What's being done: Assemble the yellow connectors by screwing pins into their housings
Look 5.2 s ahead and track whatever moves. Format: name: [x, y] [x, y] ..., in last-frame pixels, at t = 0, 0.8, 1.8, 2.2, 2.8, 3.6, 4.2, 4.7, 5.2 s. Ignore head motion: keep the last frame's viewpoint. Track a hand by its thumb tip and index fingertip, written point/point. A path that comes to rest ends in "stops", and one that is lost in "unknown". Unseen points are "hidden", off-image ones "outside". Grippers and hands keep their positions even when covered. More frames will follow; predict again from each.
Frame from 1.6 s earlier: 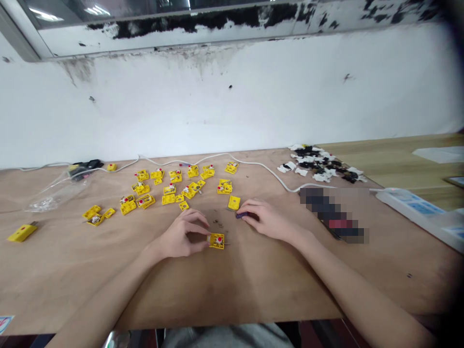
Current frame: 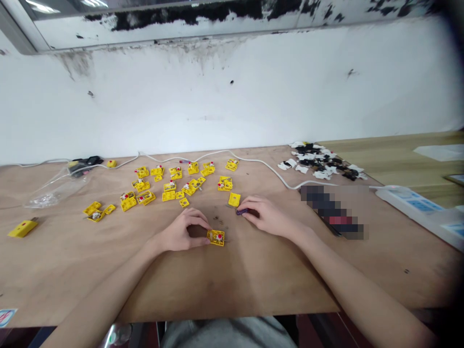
left hand: [211, 244]/[213, 233] [212, 232]/[212, 233] [210, 232]/[211, 233] [210, 234]/[213, 231] [212, 231]/[214, 232] [213, 230]/[214, 230] [214, 239]/[214, 227] stops
right hand: [245, 213]/[237, 213] [244, 213]/[236, 212] [213, 243]/[214, 240] [220, 237]/[214, 235] [218, 235]/[214, 235] [218, 233]/[216, 236] [220, 237]/[214, 236] stops

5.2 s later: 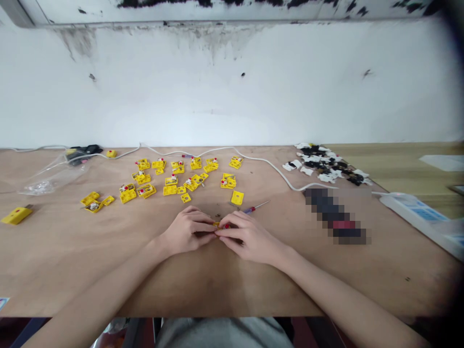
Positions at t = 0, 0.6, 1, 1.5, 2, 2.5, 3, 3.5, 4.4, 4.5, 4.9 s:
yellow connector housing with red and white parts: [219, 226] [223, 229] [223, 228] [230, 244] stops
small screwdriver with purple and red handle: [253, 208] [249, 210] [247, 212] [253, 201] [246, 205] [244, 205] [241, 202] [243, 205] [238, 211] stops
left hand: [215, 236]/[219, 232] [216, 236]/[220, 233] [216, 236]/[220, 233] [222, 251]/[228, 249] stops
right hand: [224, 237]/[216, 238] [242, 212]/[232, 210] [247, 214]/[241, 212] [256, 197]/[253, 186] [249, 199]/[248, 190] [248, 199]/[248, 189] [245, 195]/[247, 188] [250, 197]/[251, 188] [242, 204]/[242, 193] [243, 204]/[241, 193] [239, 206]/[238, 195]

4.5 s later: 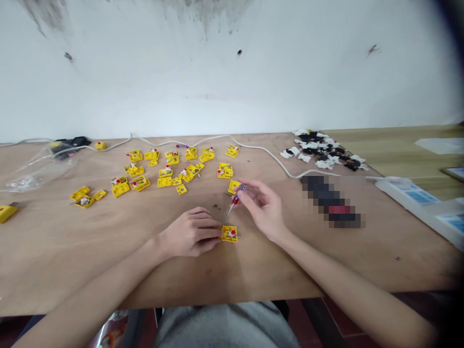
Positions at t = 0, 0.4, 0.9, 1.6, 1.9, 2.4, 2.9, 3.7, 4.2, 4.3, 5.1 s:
small screwdriver with purple and red handle: [234, 201] [232, 203] [232, 203] [233, 208] [230, 210] [225, 210] [224, 212] [252, 206] [248, 221] [249, 221] [261, 220]
left hand: [220, 241]/[225, 239] [219, 241]/[225, 240] [220, 240]/[228, 237] [220, 240]/[228, 237] [220, 240]/[228, 238] [220, 240]/[228, 239] [220, 241]/[227, 239] [223, 245]/[227, 227] [223, 243]/[226, 224] [223, 238]/[225, 221] [218, 226]/[222, 220]
right hand: [239, 193]/[238, 182] [236, 196]/[234, 185] [238, 195]/[237, 184] [238, 204]/[237, 190] [236, 207]/[233, 197] [230, 208]/[222, 194] [223, 205]/[215, 199] [234, 210]/[229, 207] [229, 225]/[226, 228] [229, 223]/[226, 226] [225, 230]/[227, 232]

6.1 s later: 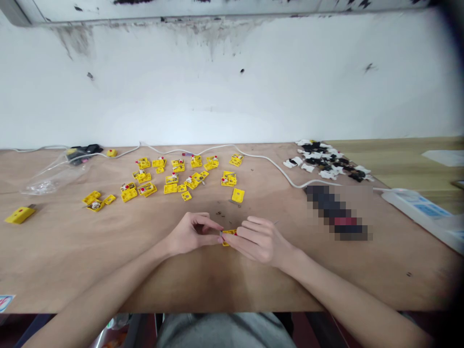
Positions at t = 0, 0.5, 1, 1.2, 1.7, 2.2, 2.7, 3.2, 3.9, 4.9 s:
small screwdriver with purple and red handle: hidden hidden hidden hidden hidden hidden hidden [261, 204] [239, 219] [225, 212]
right hand: [231, 237]/[229, 239] [233, 239]/[232, 233] [232, 238]/[231, 233] [232, 238]/[231, 234] [234, 231]/[228, 232] [230, 232]/[228, 231] [236, 231]/[226, 226] [267, 197]/[259, 184] [241, 212]/[230, 203] [224, 213]/[208, 201]

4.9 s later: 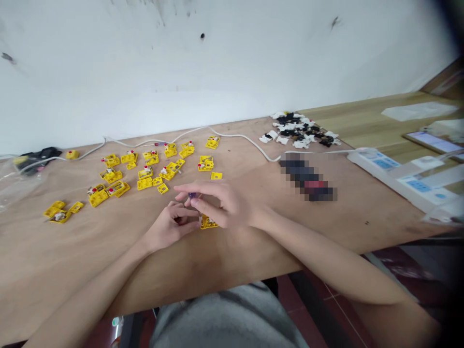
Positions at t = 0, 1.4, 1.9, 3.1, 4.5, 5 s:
left hand: [202, 223]/[201, 226] [202, 224]/[204, 223] [203, 224]/[203, 224] [199, 228]/[191, 226] [201, 225]/[199, 222] [204, 225]/[200, 223]
right hand: [193, 202]/[173, 193] [197, 202]/[182, 190] [195, 205]/[184, 193] [185, 209]/[177, 199] [191, 202]/[177, 191] [193, 208]/[185, 201]

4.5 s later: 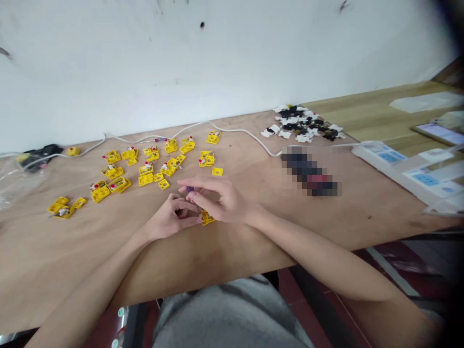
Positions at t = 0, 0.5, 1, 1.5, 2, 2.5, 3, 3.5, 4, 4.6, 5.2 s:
small screwdriver with purple and red handle: [192, 195] [194, 200] [198, 204] [196, 205] [196, 202] [194, 203] [196, 200] [194, 203] stops
right hand: [192, 197]/[178, 186] [194, 203]/[186, 195] [201, 202]/[190, 197] [201, 208]/[185, 199] [197, 205]/[184, 194] [193, 206]/[182, 199] [197, 203]/[183, 189] [196, 206]/[183, 200] [199, 202]/[181, 196] [198, 206]/[180, 193] [198, 203]/[189, 207]

